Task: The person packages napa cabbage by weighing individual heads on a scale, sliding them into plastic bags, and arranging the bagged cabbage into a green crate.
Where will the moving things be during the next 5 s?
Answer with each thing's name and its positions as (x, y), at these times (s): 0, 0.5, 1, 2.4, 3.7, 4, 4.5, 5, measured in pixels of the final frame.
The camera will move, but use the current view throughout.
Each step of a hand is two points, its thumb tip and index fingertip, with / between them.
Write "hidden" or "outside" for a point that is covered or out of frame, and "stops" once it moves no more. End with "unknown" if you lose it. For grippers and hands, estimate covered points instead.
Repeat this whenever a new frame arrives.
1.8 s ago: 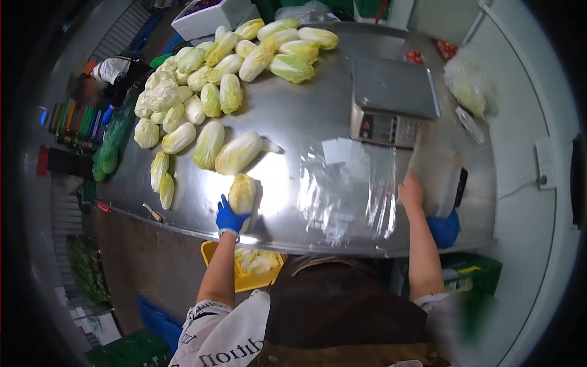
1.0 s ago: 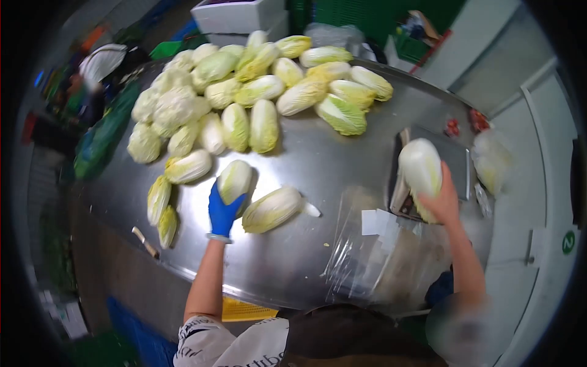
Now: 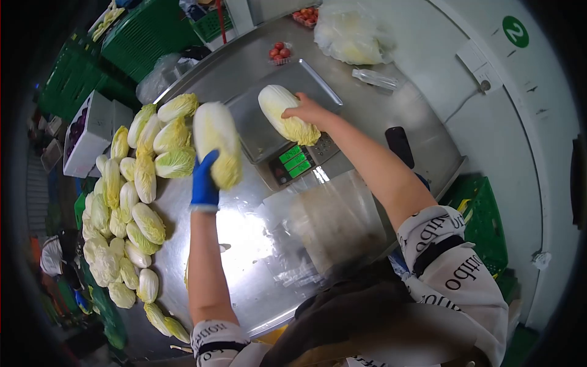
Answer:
pale yellow napa cabbage: (288, 115) (340, 219) (338, 224) (368, 277) (339, 270) (327, 271) (332, 287) (321, 288)
light green napa cabbage: (217, 144) (268, 124) stops
translucent beige plastic sheet: (337, 223) (337, 223) (338, 220) (363, 274) (334, 253) (324, 257) (328, 272) (321, 281)
clear plastic bag: (293, 234) (293, 234) (293, 234) (311, 238) (318, 220) (299, 230) (317, 253) (312, 275)
left hand: (214, 154)/(213, 145) (268, 156)/(245, 141) (330, 231)/(320, 223) (309, 263)/(310, 259) (343, 290)/(337, 272) (312, 275)/(309, 256) (312, 299)/(324, 286) (314, 325)/(313, 319)
right hand: (283, 115)/(294, 99) (342, 233)/(355, 205) (349, 217)/(348, 213) (372, 274)/(366, 270) (351, 266)/(339, 255) (340, 278)/(330, 263) (344, 264)/(343, 253) (355, 301)/(349, 293)

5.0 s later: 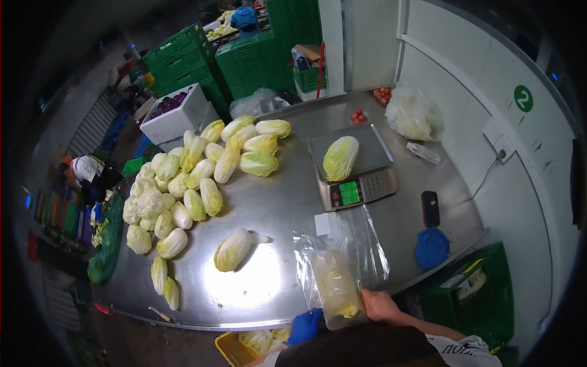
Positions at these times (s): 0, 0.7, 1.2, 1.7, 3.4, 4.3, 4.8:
pale yellow napa cabbage: (337, 289) (333, 276) (339, 276) (341, 283) (344, 304) (343, 308) (338, 299)
translucent beige plastic sheet: (337, 289) (342, 270) (391, 191) (397, 205) stops
clear plastic bag: (333, 275) (334, 273) (336, 284) (342, 298) (346, 318) (344, 308) (336, 300)
left hand: (319, 312)/(319, 310) (312, 291)/(319, 296) (311, 295)/(316, 303) (312, 327)/(316, 331) (319, 351)/(323, 347) (323, 320)/(324, 317) (326, 305)/(320, 299)
right hand: (364, 299)/(360, 291) (339, 301)/(338, 293) (388, 257)/(380, 248) (373, 313)/(376, 310) (418, 356)/(416, 354) (364, 310)/(366, 315) (350, 317)/(346, 302)

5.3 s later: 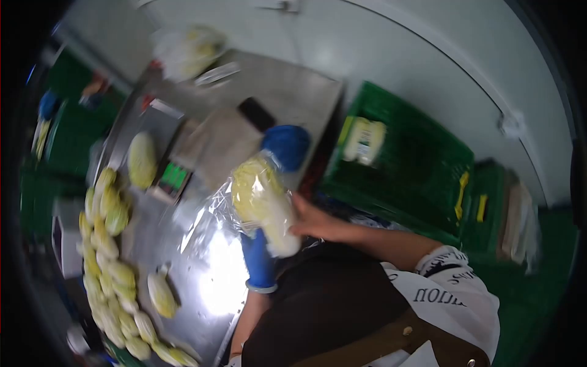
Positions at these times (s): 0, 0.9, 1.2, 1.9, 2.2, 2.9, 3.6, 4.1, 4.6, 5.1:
pale yellow napa cabbage: (264, 204) (386, 158) stops
light green napa cabbage: (142, 160) (142, 160) (142, 160) (141, 162) (144, 170) (204, 249) (253, 218) (259, 249) (263, 242) (249, 239)
translucent beige plastic sheet: (213, 147) (213, 147) (215, 152) (196, 242) (198, 242) (210, 242) (258, 210) (261, 248) (265, 240) (250, 232)
clear plastic bag: (260, 202) (386, 157) stops
clear plastic bag: hidden (224, 222) (224, 222) hidden hidden hidden (208, 231) (215, 225) (203, 229) (203, 221)
left hand: (267, 232)/(257, 215) (253, 257)/(254, 253) (245, 253)/(247, 245) (193, 269)/(185, 261) (196, 270)/(189, 263) (193, 275)/(198, 266) (216, 256)/(210, 250) (216, 253)/(213, 251) (198, 245)/(198, 244) (188, 245)/(176, 239)
right hand: (288, 219)/(286, 184) (359, 129)/(359, 124) (246, 158)/(239, 154) (130, 168)/(146, 143) (133, 177)/(137, 154) (200, 221)/(199, 209) (230, 208)/(235, 209) (233, 248)/(239, 242) (233, 235)/(243, 242) (219, 227)/(222, 226)

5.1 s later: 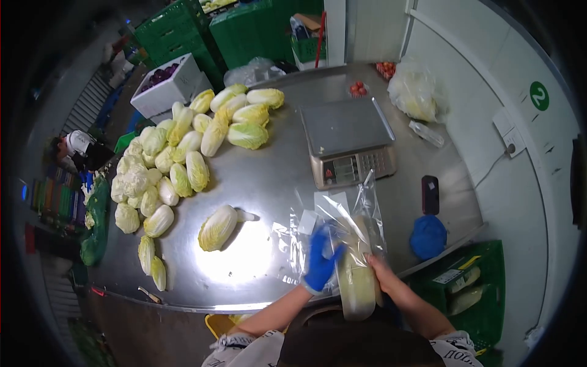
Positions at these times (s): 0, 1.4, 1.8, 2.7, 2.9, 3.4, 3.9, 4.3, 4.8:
light green napa cabbage: (356, 275) (322, 265) (331, 275) (331, 275) (331, 275) (334, 289) (324, 282) (382, 302) (484, 339)
translucent beige plastic sheet: (356, 269) (348, 164) (366, 207) stops
clear plastic bag: (349, 234) (319, 269) (338, 290) (337, 301) (342, 305) (338, 297) (331, 285) (406, 310) (488, 337)
left hand: (343, 248)/(336, 233) (291, 277)/(307, 281) (310, 315)/(325, 316) (315, 339)/(319, 332) (312, 336)/(306, 324) (304, 304)/(310, 310) (307, 303)/(303, 299) (380, 310)/(380, 287) (474, 327)/(489, 314)
right hand: (366, 254)/(359, 252) (348, 279)/(344, 261) (375, 302)/(370, 300) (411, 350)/(411, 347) (392, 323)/(385, 314) (358, 291)/(359, 303) (338, 312)/(333, 303) (435, 302)/(420, 290) (481, 342)/(487, 343)

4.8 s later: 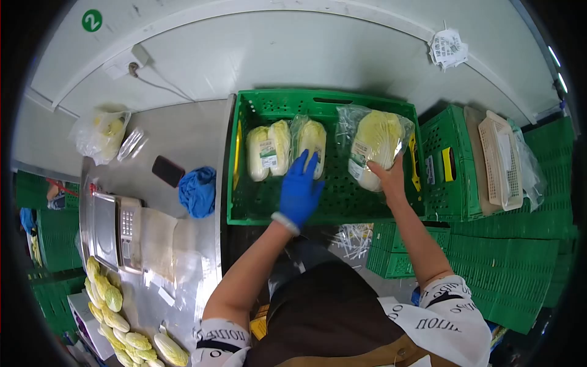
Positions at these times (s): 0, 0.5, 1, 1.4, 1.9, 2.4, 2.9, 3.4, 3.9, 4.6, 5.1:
pale yellow napa cabbage: (311, 146) (302, 144) (295, 150) stops
light green napa cabbage: (377, 149) (331, 146) (321, 148) stops
large napa cabbage: (171, 349) (171, 349) (171, 349) (171, 349) (167, 348) (143, 337) (103, 240) (96, 257) (108, 247) (123, 285) (105, 251)
slender napa cabbage: outside outside outside outside outside outside outside outside (90, 261) (94, 261) (96, 252)
translucent beige plastic sheet: (159, 242) (159, 242) (159, 242) (163, 244) (176, 314) (176, 308) stops
clear plastic bag: (310, 144) (302, 144) (295, 150) stops
clear plastic bag: (373, 146) (333, 145) (320, 149) stops
left hand: (321, 182)/(312, 152) (312, 157)/(288, 138) (210, 247)/(195, 237) (203, 317)/(190, 316) (171, 350)/(155, 351) outside outside outside (101, 268)/(92, 272) (124, 298)/(124, 289) (110, 260)/(92, 260)
right hand: (371, 165)/(389, 146) (335, 146)/(338, 141) (274, 169)/(269, 151) (173, 247)/(167, 247) (182, 352)/(168, 345) (141, 344)/(145, 338) (108, 243)/(94, 230) (92, 256)/(82, 233) (107, 241)/(115, 240) (123, 283)/(125, 271) (110, 254)/(105, 230)

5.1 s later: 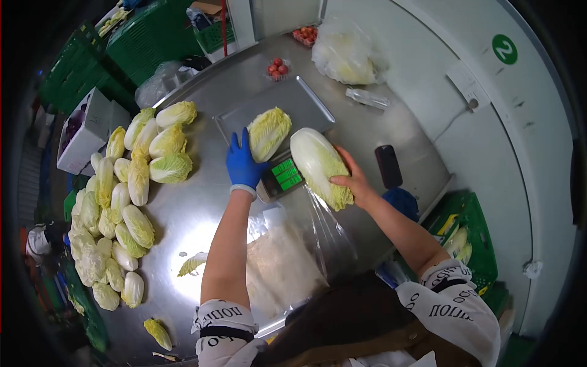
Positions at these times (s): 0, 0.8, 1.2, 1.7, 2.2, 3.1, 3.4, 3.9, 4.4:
large napa cabbage: (322, 168) (303, 126) (304, 124) (320, 162) (278, 269) (309, 274) (368, 281) (359, 303) (351, 300)
slender napa cabbage: (268, 134) (177, 231) (207, 143) (267, 130) stops
translucent beige plastic sheet: (280, 268) (280, 268) (280, 268) (280, 268) (268, 271) (303, 265) (364, 274) (354, 302) (348, 300)
clear plastic bag: (307, 234) (307, 234) (307, 234) (307, 234) (307, 234) (307, 234) (295, 246) (302, 241) (300, 247)
left hand: (267, 159)/(243, 129) (184, 249)/(181, 243) (220, 167)/(201, 160) (269, 158)/(240, 138) (254, 296)/(253, 289) (311, 296)/(283, 277) (276, 283)/(274, 277) (290, 279)/(287, 272) (321, 281)/(320, 277)
right hand: (330, 180)/(333, 147) (346, 128)/(361, 105) (302, 127)/(321, 96) (331, 164)/(323, 156) (286, 289)/(286, 254) (309, 268)/(308, 252) (377, 275)/(366, 264) (367, 301)/(355, 288) (347, 290)/(340, 286)

